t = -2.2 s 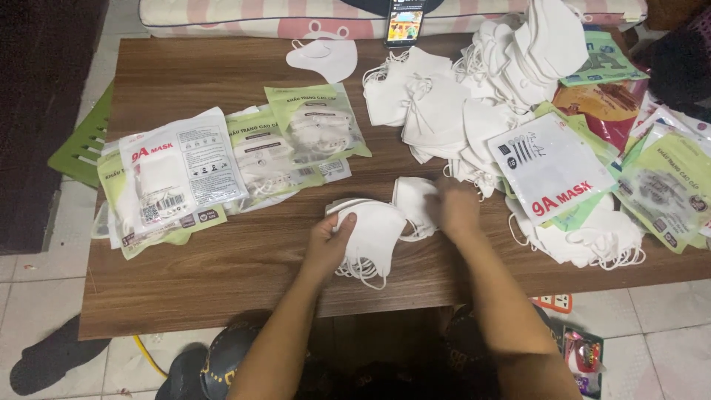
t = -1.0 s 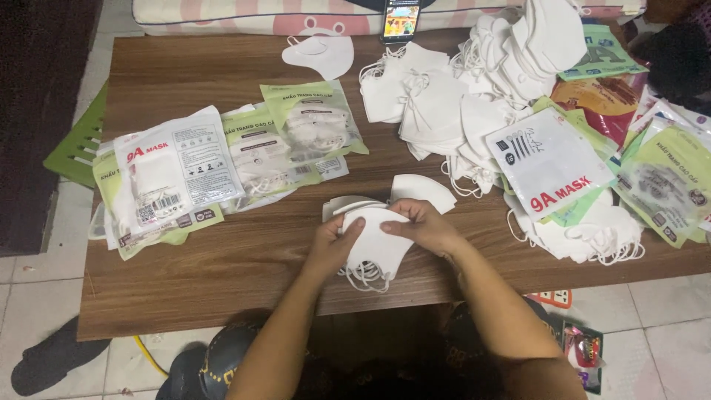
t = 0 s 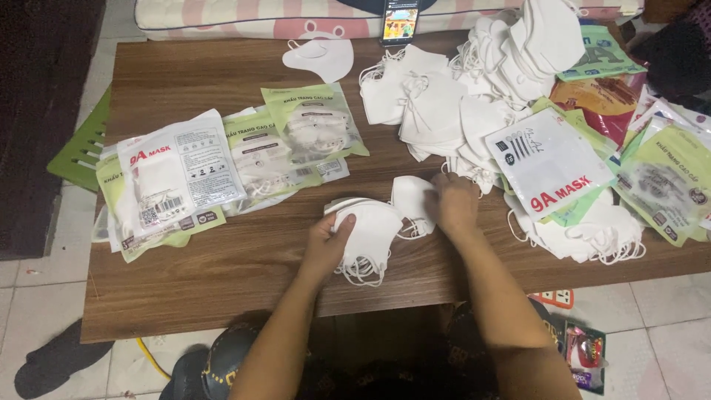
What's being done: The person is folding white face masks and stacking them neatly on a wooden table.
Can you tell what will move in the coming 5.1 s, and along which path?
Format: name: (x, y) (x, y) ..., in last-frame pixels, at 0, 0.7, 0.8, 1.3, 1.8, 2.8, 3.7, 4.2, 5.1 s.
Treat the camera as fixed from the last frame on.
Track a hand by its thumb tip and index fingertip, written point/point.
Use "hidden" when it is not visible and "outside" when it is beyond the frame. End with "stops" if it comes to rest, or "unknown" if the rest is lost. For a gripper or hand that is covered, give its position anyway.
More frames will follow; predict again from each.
thick stack of white masks: (364, 236) (361, 236) (364, 238) (370, 240) (366, 235) (372, 234) (306, 207) (347, 219) (361, 229)
small stack of white masks: hidden hidden hidden hidden hidden hidden (365, 223) (426, 201) (432, 201)
white face mask: (414, 201) (400, 227) (389, 229) (379, 240) hidden hidden hidden hidden hidden
white face mask: hidden (414, 186) (414, 186) (414, 186) (417, 201) (389, 228) hidden hidden hidden
left hand: (355, 213)/(362, 216) (355, 211)/(361, 216) (354, 212)/(360, 216) (357, 212)/(367, 220) (354, 213)/(360, 216) (349, 207)/(362, 208) (270, 203)/(267, 186) (328, 214)/(322, 200) (352, 220)/(352, 211)
right hand: (430, 197)/(434, 186) (408, 203)/(410, 196) (399, 210)/(402, 203) (385, 220)/(388, 214) (425, 200)/(438, 184) (401, 216)/(403, 211) (327, 262)/(327, 244) (394, 225)/(395, 212) (427, 191)/(433, 167)

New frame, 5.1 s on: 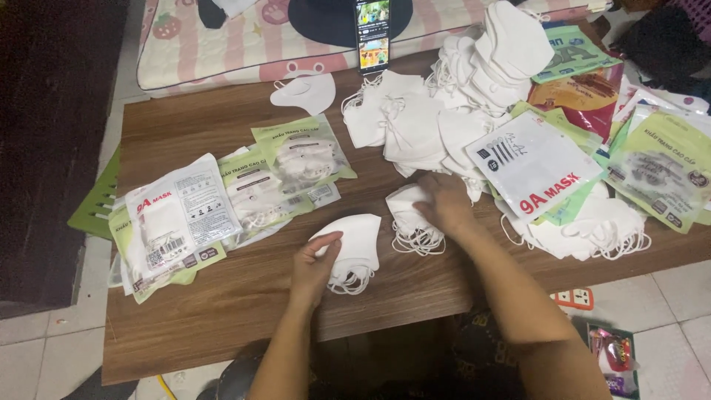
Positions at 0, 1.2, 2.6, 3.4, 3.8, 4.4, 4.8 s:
thick stack of white masks: (350, 250) (363, 259) (366, 259) (361, 257) (361, 256) (361, 261) (368, 263)
white face mask: hidden (411, 208) (371, 256) hidden hidden hidden hidden
white face mask: hidden hidden (425, 205) (413, 209) (411, 209) (382, 244) (371, 257)
left hand: (340, 243)/(340, 234) (352, 246)/(354, 242) (349, 242)/(357, 242) (343, 243)/(350, 242) (342, 242)/(349, 242) (342, 240)/(351, 244) (338, 236)/(357, 246)
right hand: (416, 205)/(418, 182) (414, 216)/(422, 183) (372, 252)/(373, 236) (415, 217)/(424, 183) (416, 211)/(418, 199) (383, 241)/(383, 217) (369, 257)/(368, 236)

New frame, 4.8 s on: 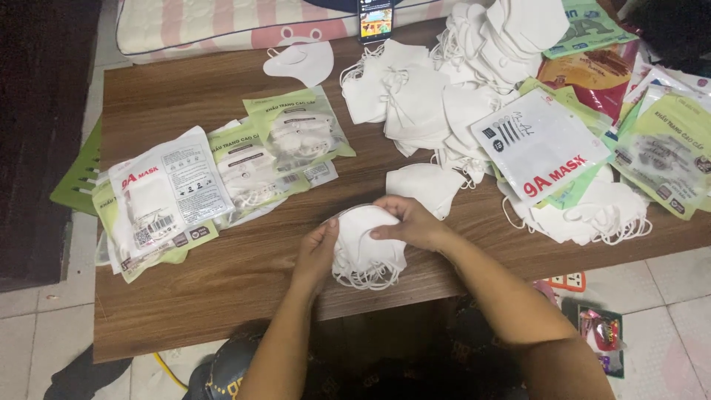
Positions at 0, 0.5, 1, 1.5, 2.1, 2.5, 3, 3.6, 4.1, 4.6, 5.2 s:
thick stack of white masks: (367, 244) (358, 236) (361, 240) (361, 241) (361, 243) (358, 240) (357, 256) (363, 252) (365, 276) (356, 259) (360, 261)
white face mask: (424, 187) (424, 187) (415, 193) (412, 193) (388, 228) (363, 235) hidden hidden hidden hidden hidden
left hand: (336, 216)/(356, 227) (350, 230)/(351, 225) (347, 228)/(351, 225) (345, 229)/(348, 227) (344, 224)/(349, 222) (345, 224)/(335, 216) (321, 226)/(335, 225) (329, 242)/(347, 237) (379, 304)/(347, 233) (341, 246)/(343, 234) (341, 246)/(345, 235)
right hand: (368, 238)/(366, 216) (389, 204)/(392, 187) (420, 195)/(429, 161) (419, 194)/(422, 171) (395, 210)/(395, 195) (389, 216)/(372, 199) (367, 261)/(369, 242) (367, 257)/(372, 231) (370, 294)/(368, 259) (392, 253)/(385, 222) (391, 260)/(389, 220)

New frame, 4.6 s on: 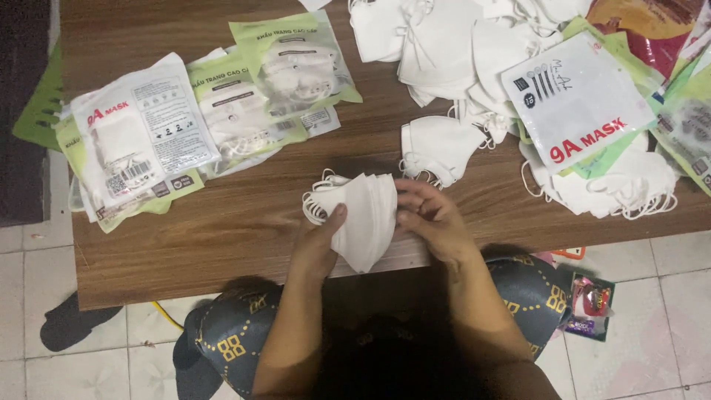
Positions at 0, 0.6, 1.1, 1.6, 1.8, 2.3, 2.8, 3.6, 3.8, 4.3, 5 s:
right hand: (399, 216)/(393, 180) (397, 224)/(397, 179) (394, 222)/(395, 201) (397, 225)/(398, 196) (390, 223)/(391, 191) (390, 222)/(390, 200) (393, 217)/(392, 188) (392, 211)/(395, 172) (398, 218)/(393, 193) (395, 215)/(393, 184) (385, 217)/(383, 188)

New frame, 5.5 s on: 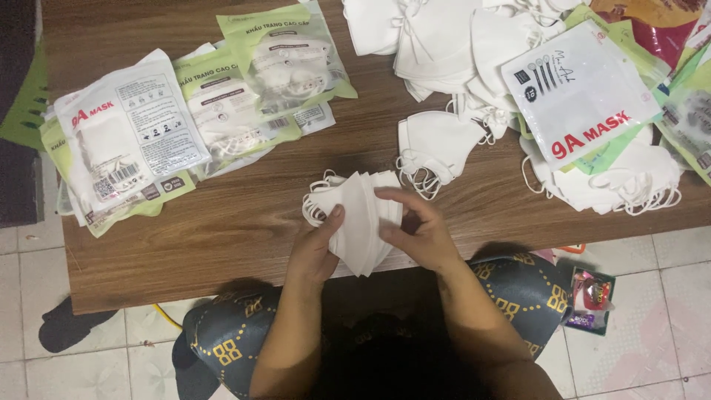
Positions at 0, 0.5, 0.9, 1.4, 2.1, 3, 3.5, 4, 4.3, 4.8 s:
thick stack of white masks: (360, 220) (360, 219) (359, 219) (359, 218) (366, 219) (356, 203) (363, 216) (328, 196) (325, 196) (288, 205)
white 9A MASK bag: (579, 94) (579, 94) (579, 94) (579, 94) (579, 94) (579, 94) (579, 94) (579, 94) (579, 91) (491, 113)
left hand: (340, 206)/(344, 190) (339, 206)/(344, 190) (341, 203)/(345, 185) (340, 205)/(344, 188) (361, 210)/(348, 193) (358, 220)/(345, 194) (368, 228)/(346, 205) (352, 217)/(352, 217) (351, 215)/(347, 210) (323, 218)/(315, 207)
right hand: (378, 228)/(380, 190) (380, 224)/(381, 185) (383, 222)/(378, 199) (383, 215)/(382, 183) (388, 219)/(404, 164) (390, 210)/(396, 175) (417, 209)/(423, 185) (592, 199)/(596, 178) (541, 160)/(568, 143) (445, 184)/(434, 164)

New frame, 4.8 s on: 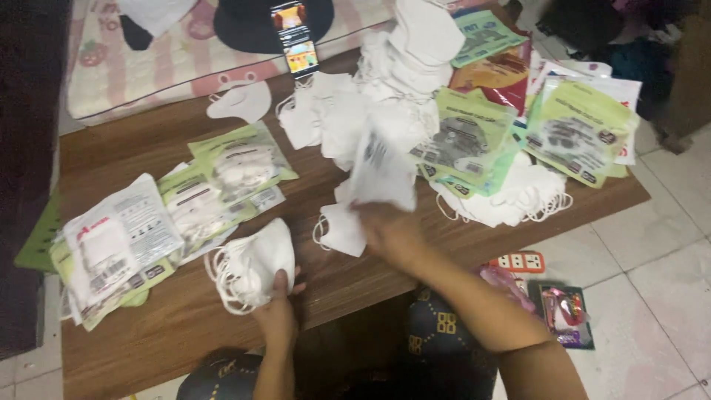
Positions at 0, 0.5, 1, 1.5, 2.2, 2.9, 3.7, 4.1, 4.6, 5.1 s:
thick stack of white masks: (253, 267) (311, 264) (418, 203) (400, 216) (403, 218) (393, 233) (334, 266) (328, 270) (311, 266) (303, 271)
white 9A MASK bag: (383, 169) (323, 222) (325, 242) (311, 262) (304, 265) (302, 266) (288, 271) (284, 272) (273, 271) (295, 268)
left hand: (282, 272)/(278, 266) (326, 303)/(324, 286) (371, 244)/(346, 217) (372, 262)/(332, 229) (323, 260)/(326, 271) (339, 271)/(335, 262) (309, 277)/(306, 260) (318, 286)/(304, 261) (312, 286)/(300, 256) (340, 315)/(344, 289)
right hand: (360, 222)/(351, 210) (327, 265)/(331, 250) (425, 201)/(433, 191) (404, 212)/(414, 199) (409, 213)/(412, 200) (401, 226)/(396, 212) (339, 273)/(340, 251) (331, 279)/(332, 265) (312, 275)/(317, 264) (317, 257)/(319, 245)

